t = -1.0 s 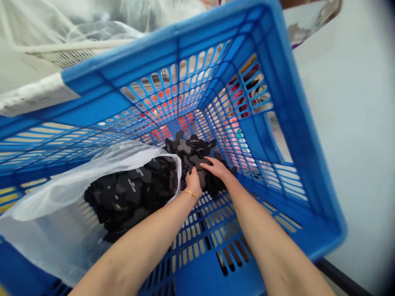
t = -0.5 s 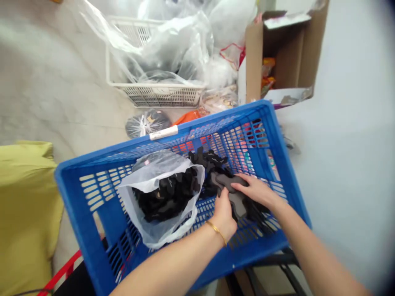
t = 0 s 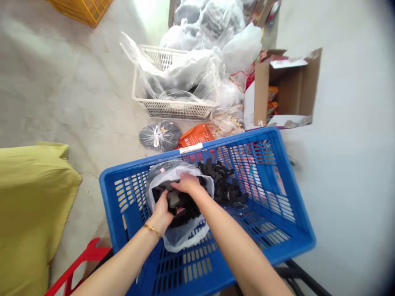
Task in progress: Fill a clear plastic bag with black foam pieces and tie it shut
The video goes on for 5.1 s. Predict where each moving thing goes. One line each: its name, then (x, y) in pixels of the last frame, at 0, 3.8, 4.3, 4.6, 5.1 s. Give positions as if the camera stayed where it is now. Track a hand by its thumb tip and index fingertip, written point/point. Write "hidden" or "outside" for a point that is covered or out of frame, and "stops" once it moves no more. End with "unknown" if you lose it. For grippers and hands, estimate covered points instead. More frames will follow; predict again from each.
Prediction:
clear plastic bag: (179, 207) (179, 207) (179, 207) (187, 196) (195, 199)
bunch of black foam pieces: hidden (268, 204) (195, 189) (190, 189) hidden
left hand: (168, 189)/(172, 187) (264, 195)/(262, 191) (194, 183)/(194, 179) (180, 187)/(183, 180) (209, 191)/(211, 188)
right hand: (172, 185)/(178, 177) (272, 203)/(265, 195) (199, 186)/(187, 181) (189, 196)/(184, 198) (231, 192)/(228, 193)

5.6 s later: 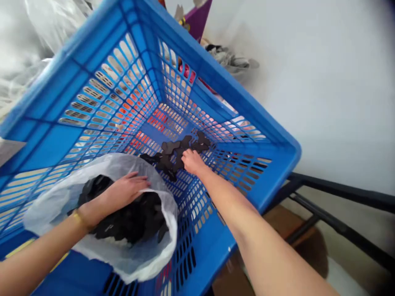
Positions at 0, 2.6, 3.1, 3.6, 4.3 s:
clear plastic bag: (114, 218) (121, 203) stops
bunch of black foam pieces: (179, 154) (191, 148) (195, 145) (195, 143) (194, 137)
left hand: (143, 186)/(152, 187) (177, 139)/(175, 139) (188, 141)/(187, 138) (191, 140)/(187, 139) (184, 133)/(184, 133)
right hand: (185, 163)/(181, 161) (195, 156)/(196, 157) (197, 149)/(202, 150) (196, 145)/(201, 145) (189, 139)/(196, 135)

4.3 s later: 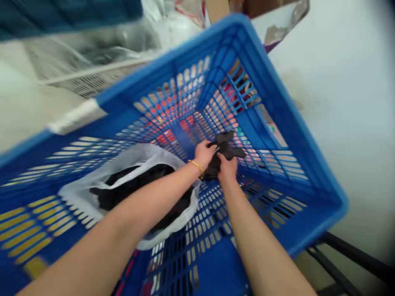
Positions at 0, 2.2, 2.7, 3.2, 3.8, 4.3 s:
clear plastic bag: (136, 193) (136, 193) (136, 193) (136, 193) (140, 199) (133, 207)
small bunch of black foam pieces: hidden (194, 161) (213, 151) (210, 154) hidden hidden
right hand: (219, 154)/(225, 152) (196, 167)/(193, 163) (213, 151)/(216, 152) (207, 151)/(209, 150) (162, 243)/(159, 212) outside

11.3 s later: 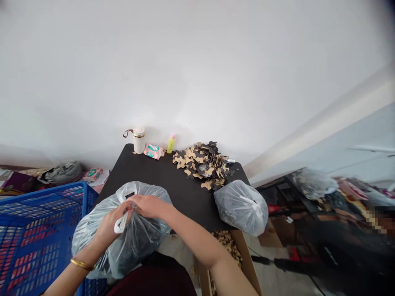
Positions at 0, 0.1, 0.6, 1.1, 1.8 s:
left hand: (132, 211)/(130, 213) (132, 210)/(129, 214) (132, 214)/(130, 209) (131, 202)/(136, 199) (123, 216)/(130, 215)
right hand: (136, 205)/(129, 201) (135, 204)/(132, 204) (135, 225)/(137, 224) (134, 197)/(131, 203) (135, 198)/(135, 201)

